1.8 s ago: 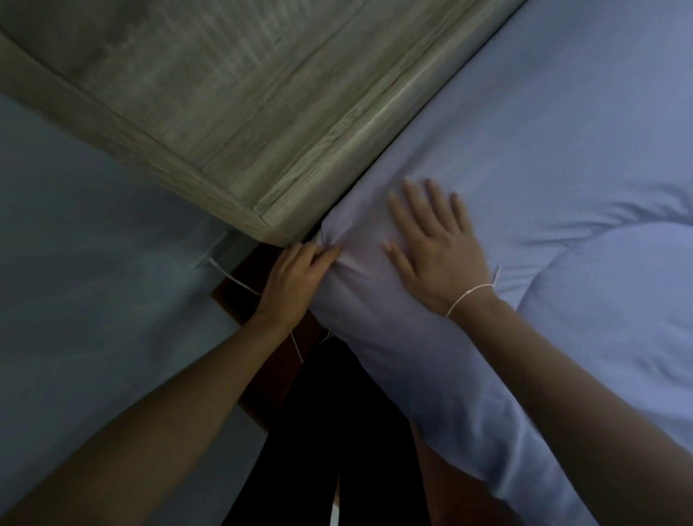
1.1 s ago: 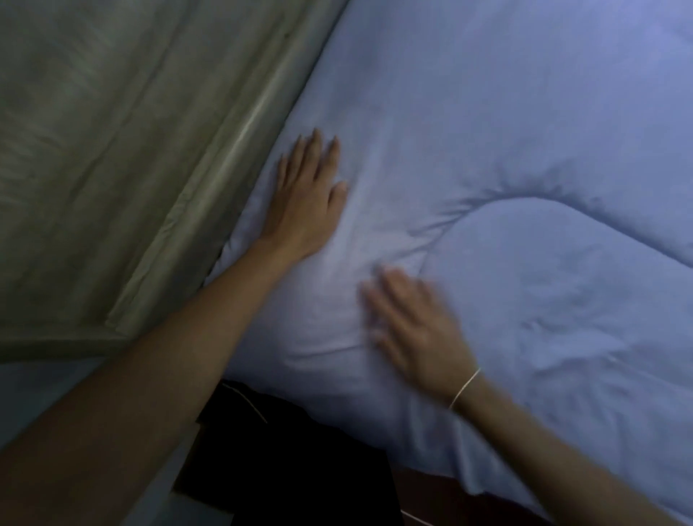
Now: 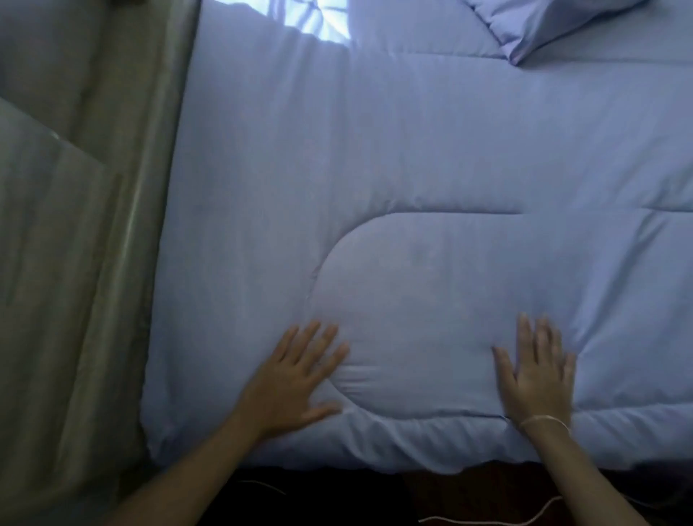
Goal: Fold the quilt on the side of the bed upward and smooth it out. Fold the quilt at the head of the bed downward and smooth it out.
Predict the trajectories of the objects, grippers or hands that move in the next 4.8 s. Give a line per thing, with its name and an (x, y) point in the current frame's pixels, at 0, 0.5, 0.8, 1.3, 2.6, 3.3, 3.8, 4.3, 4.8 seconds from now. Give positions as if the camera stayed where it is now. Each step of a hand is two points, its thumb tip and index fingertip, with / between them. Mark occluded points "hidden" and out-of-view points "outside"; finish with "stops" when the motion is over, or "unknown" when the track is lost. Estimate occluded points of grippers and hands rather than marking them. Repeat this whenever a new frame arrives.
lavender quilt: (433, 228) (531, 129) (531, 129) (531, 129) (531, 129) (531, 129) (531, 129) outside outside
left hand: (337, 399)/(340, 343) (321, 332)/(305, 297) (387, 302)/(384, 281) outside outside outside outside outside outside
right hand: (500, 350)/(524, 322) (467, 344)/(494, 312) (586, 332)/(574, 324) outside outside outside outside outside outside

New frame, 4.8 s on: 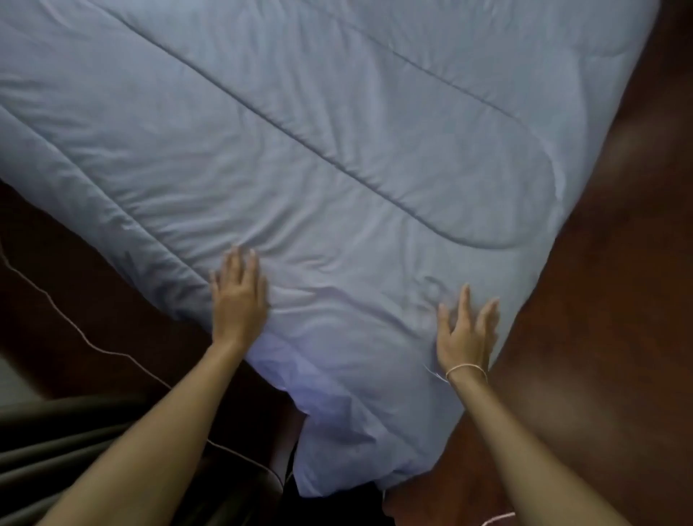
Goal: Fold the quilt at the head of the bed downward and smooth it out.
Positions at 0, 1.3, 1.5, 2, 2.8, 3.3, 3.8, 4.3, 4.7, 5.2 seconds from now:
lavender quilt: (336, 163) (346, 237) (359, 203) (358, 195) (363, 185) (365, 186) (289, 124) stops
left hand: (260, 279)/(251, 259) (381, 422)/(393, 420) (394, 407)/(413, 391) (365, 284)/(358, 255) (345, 262)/(331, 231) (345, 265)/(333, 234) (417, 331)/(379, 296) (589, 185)/(565, 162) (575, 129)/(554, 112) (628, 22)/(607, 12)
right hand: (441, 308)/(465, 288) (440, 318)/(456, 287) (445, 302)/(460, 273) (452, 293)/(481, 274) (422, 241)/(433, 216) (461, 239)/(487, 228) (516, 284)/(530, 254) (670, 182)/(671, 149) (681, 114)/(678, 88) outside

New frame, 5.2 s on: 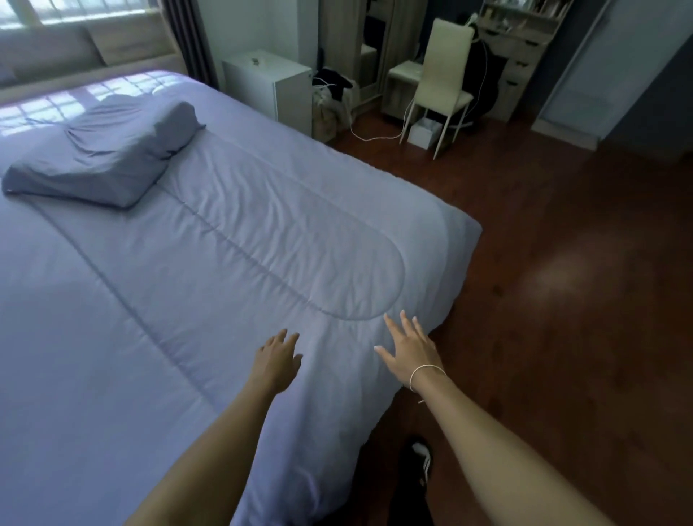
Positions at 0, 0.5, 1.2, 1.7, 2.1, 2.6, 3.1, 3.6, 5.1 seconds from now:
lavender quilt: (184, 282) (184, 282) (184, 282) (184, 282) (368, 191) (389, 202) (391, 216) (395, 223) (376, 211)
left hand: (301, 352)/(295, 331) (384, 249)/(372, 238) (405, 190)/(395, 187) (443, 223)/(423, 226) (456, 228)/(436, 233) (441, 224)/(443, 227) (438, 248)/(432, 261) (436, 271)/(431, 282) (418, 227)/(403, 230)
right hand: (377, 342)/(389, 310) (454, 239)/(457, 219) (453, 175)/(448, 169) (441, 178)/(438, 179) (434, 197)/(430, 198) (433, 201)/(434, 202) (426, 193)/(419, 187) (423, 196)/(418, 199) (429, 193)/(416, 188)

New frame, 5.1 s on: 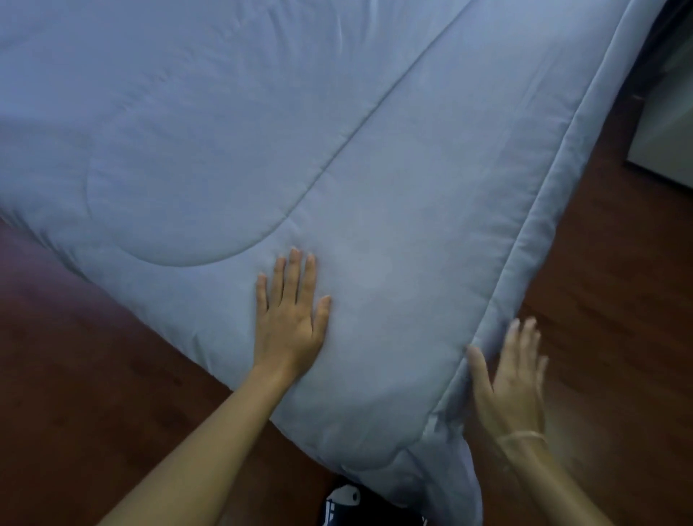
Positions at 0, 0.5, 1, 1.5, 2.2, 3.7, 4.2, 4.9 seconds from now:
lavender quilt: (325, 174) (343, 204) (358, 124) (265, 101) (265, 101) (265, 101) (265, 101) outside
left hand: (323, 297)/(307, 257) (323, 251)/(305, 214) (329, 265)/(306, 240) (506, 241)/(450, 200) outside outside outside outside
right hand: (473, 345)/(513, 323) (491, 240)/(524, 225) (467, 276)/(486, 256) outside outside outside outside outside

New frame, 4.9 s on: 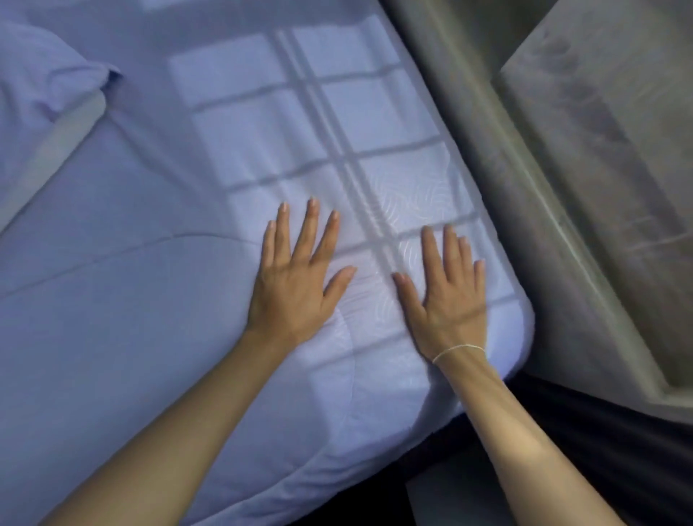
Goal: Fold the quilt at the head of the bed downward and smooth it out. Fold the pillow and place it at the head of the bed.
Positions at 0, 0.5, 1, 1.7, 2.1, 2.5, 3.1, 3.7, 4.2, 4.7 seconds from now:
lavender quilt: (217, 249) (205, 266) (291, 258) (315, 262) (299, 259) (323, 268) (258, 253) (125, 317) outside outside
pillow in lavender pillowcase: (38, 108) (38, 108) (38, 108) (38, 108) (38, 108) (38, 108) (38, 108) (38, 108) (38, 108) outside
left hand: (347, 264)/(329, 216) (393, 414)/(412, 364) (399, 359)/(411, 318) (455, 368)/(469, 312) (454, 380)/(475, 328) (438, 319)/(449, 272) (309, 274)/(301, 226) (212, 322)/(187, 281) (93, 413)/(62, 361) outside
right hand: (401, 275)/(430, 233) (484, 334)/(491, 302) (485, 376)/(510, 351) (468, 381)/(521, 354) (495, 393)/(488, 393) (484, 340)/(509, 310) (487, 343)/(506, 318) (361, 339)/(374, 291) (367, 350)/(364, 292) (96, 214)/(131, 185)

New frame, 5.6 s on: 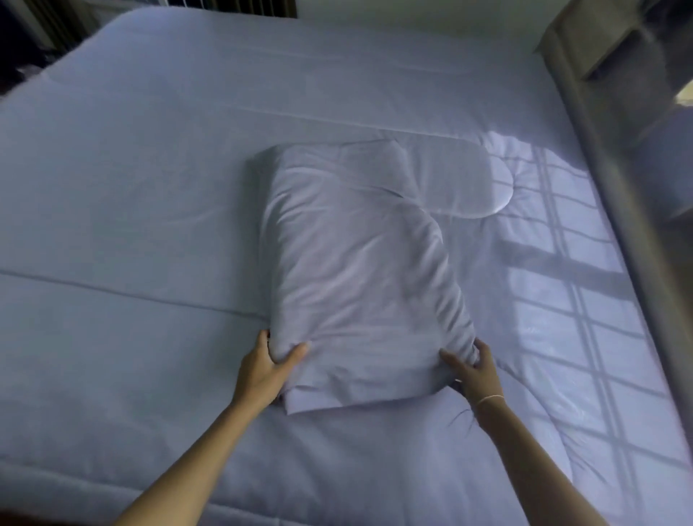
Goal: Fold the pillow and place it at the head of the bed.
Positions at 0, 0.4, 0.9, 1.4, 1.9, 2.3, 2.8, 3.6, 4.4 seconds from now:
pillow in lavender pillowcase: (363, 273) (357, 259) (357, 267) (358, 271) (360, 276) (354, 303) stops
left hand: (308, 346)/(282, 337) (313, 403)/(288, 373) (310, 412)/(296, 414) (284, 381)/(291, 387) (273, 375)/(287, 375) (251, 435)/(260, 453) (238, 429)/(241, 442) (281, 324)/(280, 310) (272, 261)/(252, 246)
right hand: (446, 358)/(462, 343) (471, 361)/(481, 331) (485, 397)/(480, 375) (474, 376)/(472, 378) (493, 366)/(489, 361) (486, 419)/(483, 431) (487, 454)/(494, 469) (398, 320)/(412, 297) (424, 292)/(447, 275)

